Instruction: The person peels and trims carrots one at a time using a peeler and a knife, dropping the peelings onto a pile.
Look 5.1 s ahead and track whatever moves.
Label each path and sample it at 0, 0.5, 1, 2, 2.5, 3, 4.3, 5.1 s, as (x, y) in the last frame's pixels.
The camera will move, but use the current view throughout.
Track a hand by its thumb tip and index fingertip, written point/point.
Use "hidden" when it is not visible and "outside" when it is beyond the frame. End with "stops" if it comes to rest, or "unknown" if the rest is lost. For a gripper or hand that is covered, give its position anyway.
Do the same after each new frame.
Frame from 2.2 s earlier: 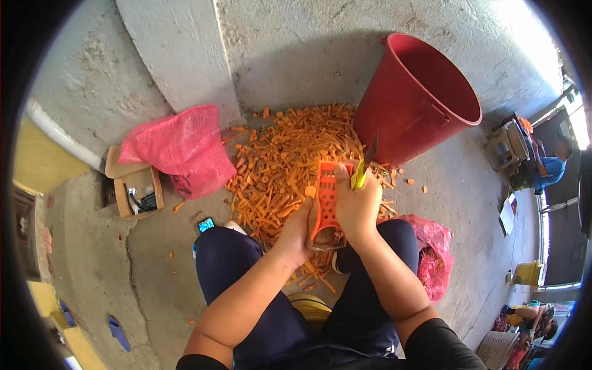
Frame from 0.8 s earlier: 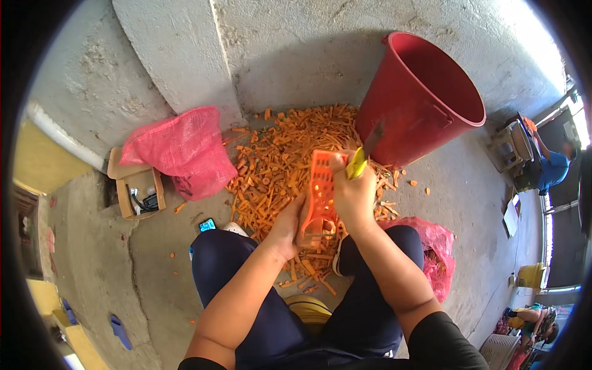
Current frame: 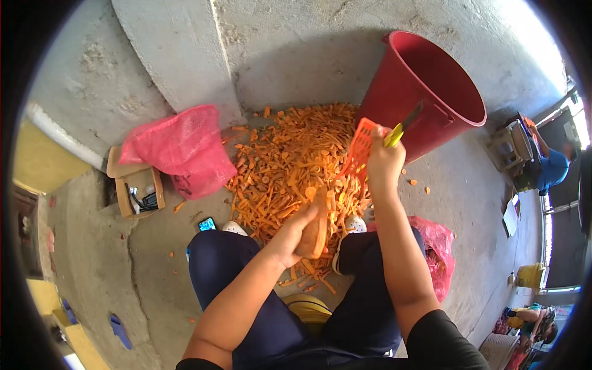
orange plastic peeler-grater: (357, 157) (312, 202) (336, 182) (333, 186) (314, 204) (353, 163) (359, 160) (357, 152)
yellow-handled knife: (401, 128) (341, 164) (379, 145) (377, 149) (346, 165) (399, 134) (406, 132) (394, 129)
left hand: (311, 205)/(326, 212) (300, 198)/(320, 203) (301, 197)/(323, 202) (308, 200)/(326, 208) (303, 198)/(321, 200) (306, 196)/(325, 203) (315, 207)/(318, 200) (314, 209)/(331, 213)
right hand: (377, 126)/(371, 133) (321, 166)/(323, 172) (350, 148)/(345, 153) (346, 151)/(344, 156) (321, 169)/(322, 173) (374, 131)/(368, 137) (379, 130)/(373, 137) (375, 126)/(372, 132)

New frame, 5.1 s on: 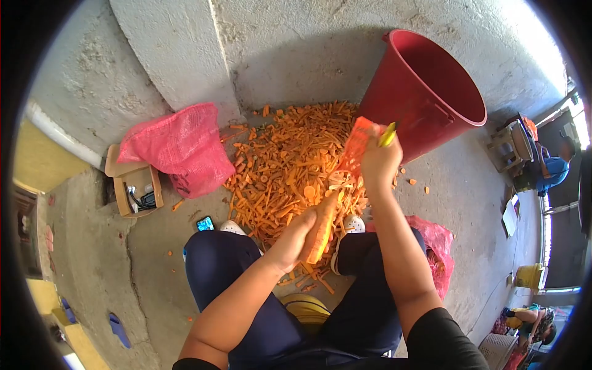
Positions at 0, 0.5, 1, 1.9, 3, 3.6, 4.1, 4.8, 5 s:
large carrot: (320, 228) (308, 237) (321, 233) (320, 234) (314, 232) (310, 235) (318, 233) (315, 234) (315, 229)
orange plastic peeler-grater: (356, 152) (312, 205) (368, 146) (342, 172) (361, 158) (313, 205) (378, 144) (338, 170) (370, 148)
yellow-handled knife: (393, 129) (348, 171) (408, 124) (382, 142) (410, 137) (351, 167) (423, 122) (374, 141) (414, 126)
left hand: (311, 210)/(329, 214) (300, 200)/(320, 203) (312, 212)/(330, 219) (313, 211)/(332, 218) (307, 206)/(328, 220) (299, 199)/(320, 199) (312, 209)/(325, 212) (307, 214)/(328, 220) (311, 210)/(329, 218)
right hand: (374, 126)/(371, 132) (322, 171)/(322, 174) (389, 120)/(385, 128) (360, 140)/(358, 149) (384, 131)/(380, 137) (323, 168)/(323, 172) (399, 118)/(394, 126) (355, 140)/(353, 147) (392, 121)/(387, 128)

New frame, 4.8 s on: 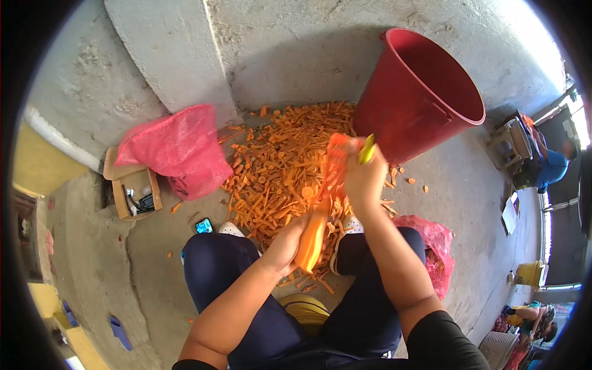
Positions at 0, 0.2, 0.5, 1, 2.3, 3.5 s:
large carrot: (313, 237) (312, 231) (310, 213) (289, 206) (305, 208) (287, 197)
orange plastic peeler-grater: (335, 172) (367, 149) (353, 173) (333, 221) (330, 225) (325, 232)
yellow-handled knife: (371, 142) (412, 126) (389, 133) (316, 194) (324, 174) (308, 191)
left hand: (304, 216)/(325, 222) (308, 212)/(326, 220) (324, 227)/(317, 207) (303, 211)/(298, 202) (306, 221)/(300, 199) (289, 211)/(282, 202)
right hand: (351, 141)/(349, 148) (389, 121)/(385, 129) (361, 139)/(357, 143) (321, 205)/(322, 198) (309, 193)/(302, 194) (315, 204)/(324, 203)

